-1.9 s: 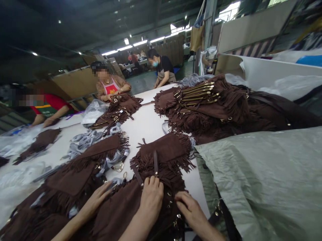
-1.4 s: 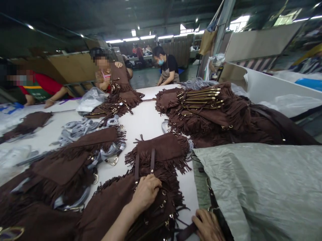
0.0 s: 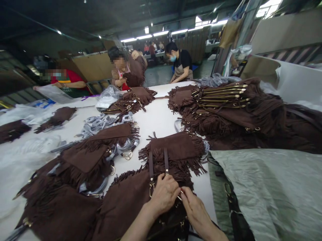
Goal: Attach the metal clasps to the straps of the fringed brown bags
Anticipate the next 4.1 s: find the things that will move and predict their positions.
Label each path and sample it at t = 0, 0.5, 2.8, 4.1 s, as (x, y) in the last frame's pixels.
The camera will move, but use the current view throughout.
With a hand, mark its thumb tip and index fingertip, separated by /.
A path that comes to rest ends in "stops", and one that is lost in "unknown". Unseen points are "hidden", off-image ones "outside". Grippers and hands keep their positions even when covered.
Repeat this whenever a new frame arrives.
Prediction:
brown wrist strap with gold clasp: (186, 214) (185, 212) hidden (183, 207)
left hand: (180, 188)/(177, 194) (178, 186)/(177, 193) (166, 196)/(166, 195) (178, 192)/(177, 195)

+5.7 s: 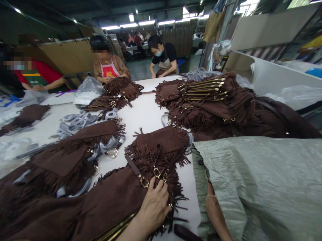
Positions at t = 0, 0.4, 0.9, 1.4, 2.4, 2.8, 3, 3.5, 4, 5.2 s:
brown wrist strap with gold clasp: (209, 185) (195, 189) (184, 196) (178, 210) (182, 202) (183, 201) (182, 201) (177, 201) (188, 197) (185, 180)
left hand: (172, 208)/(169, 192) (173, 208)/(169, 193) (171, 192)/(169, 195) (167, 191)/(168, 196) (172, 198)/(173, 194) (172, 193)/(173, 196) (172, 191)/(173, 196) (171, 191)/(173, 197) (176, 208)/(174, 189) (160, 201)/(169, 189)
right hand: (202, 193)/(198, 184) (193, 190)/(192, 177) (180, 191)/(176, 191) (173, 204)/(168, 197) (180, 193)/(176, 190) (182, 193)/(178, 188) (181, 192)/(177, 188) (175, 192)/(172, 189) (179, 189)/(179, 187) unknown

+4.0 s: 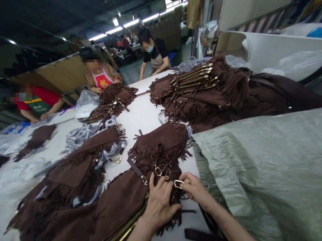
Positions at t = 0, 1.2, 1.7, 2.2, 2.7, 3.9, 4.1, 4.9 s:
brown wrist strap with gold clasp: (190, 189) (186, 173) stops
brown wrist strap with gold clasp: hidden hidden (217, 193) (202, 200) (197, 206) (194, 204) (195, 204) (192, 200)
left hand: (180, 201)/(176, 184) (165, 197)/(173, 184) (166, 197)/(174, 185) (170, 197)/(177, 192) (174, 193)/(172, 204) (170, 197)/(172, 193) (168, 197)/(172, 191) (170, 194)/(173, 195)

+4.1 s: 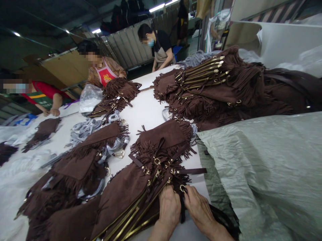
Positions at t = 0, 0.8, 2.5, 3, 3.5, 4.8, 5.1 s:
brown wrist strap with gold clasp: (197, 203) (194, 198) (188, 170) (186, 168) stops
left hand: (171, 194)/(175, 189) (172, 191)/(176, 193) (170, 193)/(169, 181) (178, 190)/(176, 181) (178, 195)/(180, 187) (177, 192)/(179, 183) (178, 190)/(178, 184)
right hand: (188, 193)/(183, 190) (182, 188)/(178, 184) (176, 166)/(175, 165) unknown

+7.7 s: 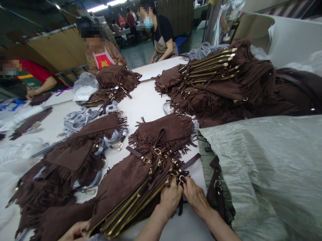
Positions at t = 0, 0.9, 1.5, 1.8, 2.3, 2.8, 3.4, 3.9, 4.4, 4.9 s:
brown wrist strap with gold clasp: (191, 191) (197, 189) (194, 169) (198, 174) stops
brown wrist strap with gold clasp: hidden hidden hidden (212, 197) (202, 211) (202, 207) (199, 209) (197, 205) (202, 207) (198, 206)
left hand: (176, 187)/(180, 186) (177, 193)/(175, 178) (183, 198)/(179, 179) (185, 200)/(180, 179) (185, 197)/(185, 185) (184, 199)/(185, 185) (184, 188)/(185, 201) (183, 192)/(187, 199) (177, 194)/(177, 182) (174, 192)/(176, 184)
right hand: (186, 184)/(183, 179) (186, 185)/(186, 181) (184, 163)/(183, 160) (213, 197)/(205, 186) (209, 221)/(195, 212) (200, 187)/(199, 188) (192, 202)/(189, 202) (189, 199)/(184, 194) (196, 197)/(191, 195) (193, 197)/(187, 194)

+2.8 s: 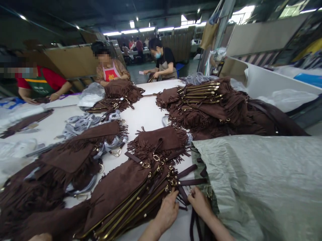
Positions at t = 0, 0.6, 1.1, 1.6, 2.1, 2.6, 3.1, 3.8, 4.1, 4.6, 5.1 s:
brown wrist strap with gold clasp: (193, 214) (190, 213) (188, 210) (193, 213) (189, 212) (187, 211) (182, 206) (185, 211) (186, 213) (190, 204) (189, 185)
stack of fringed brown bags: (129, 199) (129, 200) (131, 197) (132, 198) (133, 197) (133, 196) (135, 197) (135, 197) (134, 197) (135, 196) (131, 192)
left hand: (177, 204)/(179, 192) (178, 192)/(178, 204) (177, 196)/(180, 203) (171, 200)/(171, 188) (168, 198)/(170, 190) (169, 196)/(172, 193) (169, 195)/(173, 195) (169, 194)/(174, 195) (169, 194)/(172, 199) (168, 215)/(175, 205) (164, 194)/(166, 189)
right hand: (192, 194)/(191, 195) (184, 206)/(181, 208) (181, 205)/(177, 200) (188, 203)/(184, 202) (185, 202)/(180, 201) (184, 200)/(179, 199) (179, 195)/(173, 190) (176, 192)/(171, 188) (178, 198)/(170, 186) (176, 186)/(174, 185) (181, 175)/(177, 174)

